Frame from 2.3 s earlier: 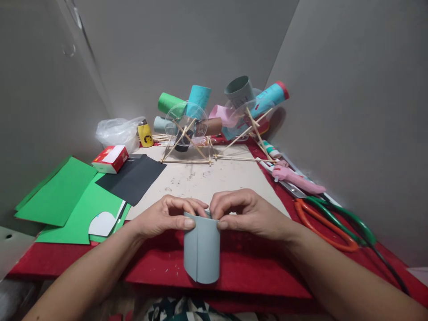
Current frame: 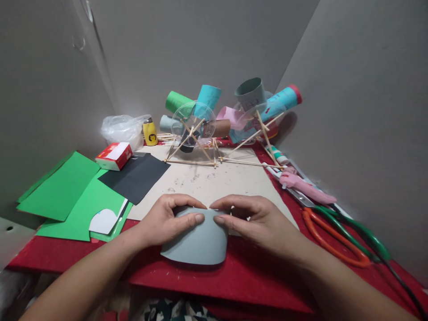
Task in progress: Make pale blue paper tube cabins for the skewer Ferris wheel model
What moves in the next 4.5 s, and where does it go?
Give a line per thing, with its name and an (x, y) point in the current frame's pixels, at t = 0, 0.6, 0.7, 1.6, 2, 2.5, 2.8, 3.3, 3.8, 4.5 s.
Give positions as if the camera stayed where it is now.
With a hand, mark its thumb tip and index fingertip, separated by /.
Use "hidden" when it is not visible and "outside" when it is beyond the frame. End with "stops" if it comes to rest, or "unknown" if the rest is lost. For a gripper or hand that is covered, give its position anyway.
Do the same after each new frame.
pale blue curled paper strip: (199, 238) (201, 240) (202, 242) (204, 233) stops
left hand: (205, 218)/(208, 213) (210, 221)/(208, 230) (211, 221)/(207, 230) (203, 215)/(203, 215) (205, 217)/(205, 222) (204, 216)/(207, 212) (202, 214)/(202, 215) (200, 205)/(204, 213) (200, 211)/(201, 209) (203, 215)/(202, 216)
right hand: (215, 218)/(209, 214) (213, 221)/(214, 232) (213, 222)/(215, 233) (218, 211)/(228, 224) (213, 217)/(211, 223) (216, 213)/(221, 225) (217, 211)/(221, 224) (218, 209)/(224, 222) (220, 207)/(225, 220) (215, 209)/(223, 224)

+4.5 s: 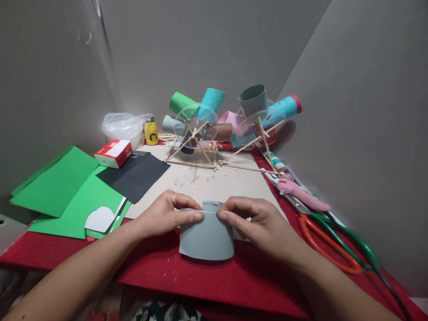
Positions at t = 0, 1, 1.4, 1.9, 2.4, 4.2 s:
pale blue curled paper strip: (207, 235) (211, 238) (203, 234) (203, 238) (209, 237) (202, 245)
left hand: (204, 216)/(202, 217) (200, 217)/(200, 222) (200, 211)/(202, 200) (208, 220)/(205, 225) (204, 219)/(202, 223) (206, 231)/(205, 233)
right hand: (217, 211)/(224, 226) (226, 213)/(219, 213) (222, 217)/(226, 232) (216, 223)/(209, 224) (220, 221)/(212, 217) (209, 236)/(206, 238)

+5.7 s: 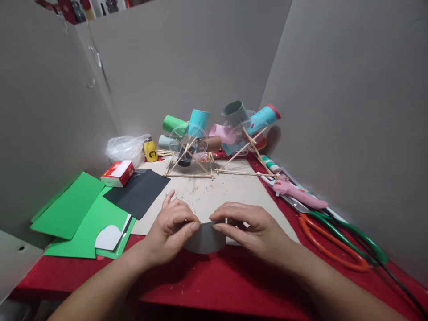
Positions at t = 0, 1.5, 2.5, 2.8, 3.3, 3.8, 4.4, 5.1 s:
pale blue curled paper strip: (205, 238) (196, 252) (216, 240) (211, 240) (199, 253) stops
left hand: (198, 223)/(198, 231) (202, 237)/(199, 241) (195, 221)/(191, 229) (190, 220)/(186, 229) (188, 224)/(185, 233) (192, 227)/(194, 233) (191, 223)/(187, 231) (186, 225)/(183, 229)

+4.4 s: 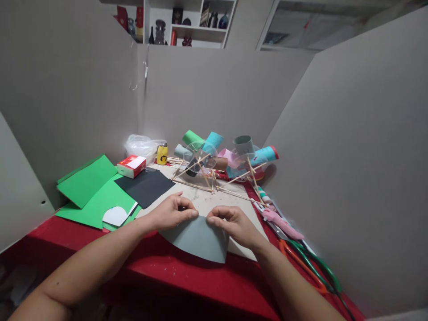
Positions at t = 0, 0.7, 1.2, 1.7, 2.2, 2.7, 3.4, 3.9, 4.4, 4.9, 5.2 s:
pale blue curled paper strip: (199, 238) (198, 239) (198, 229) (217, 213) (202, 185) (202, 194) (200, 190) (204, 196) (202, 199) (199, 202) (200, 203)
left hand: (199, 213)/(193, 220) (198, 212)/(190, 218) (194, 208)/(193, 209) (193, 206)/(199, 214) (188, 197)/(199, 201) (195, 206)/(203, 213) (200, 212)/(195, 190) (198, 211)/(196, 206) (200, 207)/(192, 220) (197, 203)/(192, 216) (196, 204)/(194, 214)

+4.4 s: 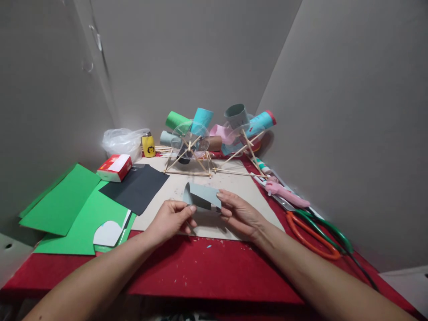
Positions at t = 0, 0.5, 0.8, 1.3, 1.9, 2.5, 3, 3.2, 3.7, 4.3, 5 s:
pale blue curled paper strip: (201, 196) (197, 199) (199, 199) (200, 196) (196, 194) (197, 193) (199, 195) (197, 196) (194, 198) (187, 193) (194, 198)
left hand: (199, 207)/(194, 222) (196, 204)/(194, 217) (195, 204)/(194, 214) (196, 203)/(193, 207) (190, 201)/(190, 205) (191, 202)/(189, 207) (186, 199)/(186, 195) (188, 200)/(189, 206) (186, 201)/(189, 206) (173, 193)/(173, 192) (182, 197)/(182, 201)
right hand: (216, 195)/(216, 198) (211, 196)/(213, 200) (210, 198)/(211, 201) (213, 201)/(207, 200) (206, 210)/(201, 207) (207, 204)/(206, 213) (208, 204)/(209, 212) (205, 207)/(204, 212) (203, 213)/(199, 214) (227, 194)/(216, 202) (214, 207)/(213, 227)

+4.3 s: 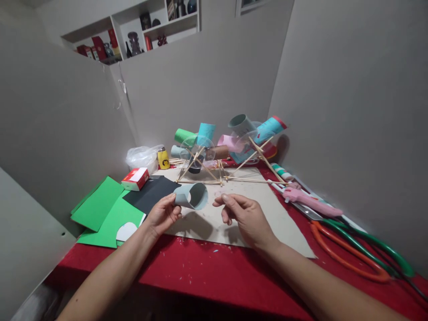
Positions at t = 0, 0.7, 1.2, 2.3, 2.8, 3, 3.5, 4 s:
pale blue curled paper strip: (191, 196) (195, 200) (198, 201) (214, 191) (205, 202) (205, 204) (210, 209) (204, 222)
left hand: (178, 196)/(179, 196) (185, 199)/(188, 204) (190, 203)/(192, 211) (181, 200)/(181, 190) (216, 220)/(202, 183) (217, 222)/(208, 196) (189, 202)/(189, 179) (192, 210)/(200, 212)
right hand: (222, 195)/(215, 203) (209, 206)/(212, 226) (205, 211)/(211, 224) (228, 192)/(240, 202) (218, 204)/(230, 213) (219, 204)/(228, 212) (220, 202)/(230, 210) (214, 211)/(222, 215)

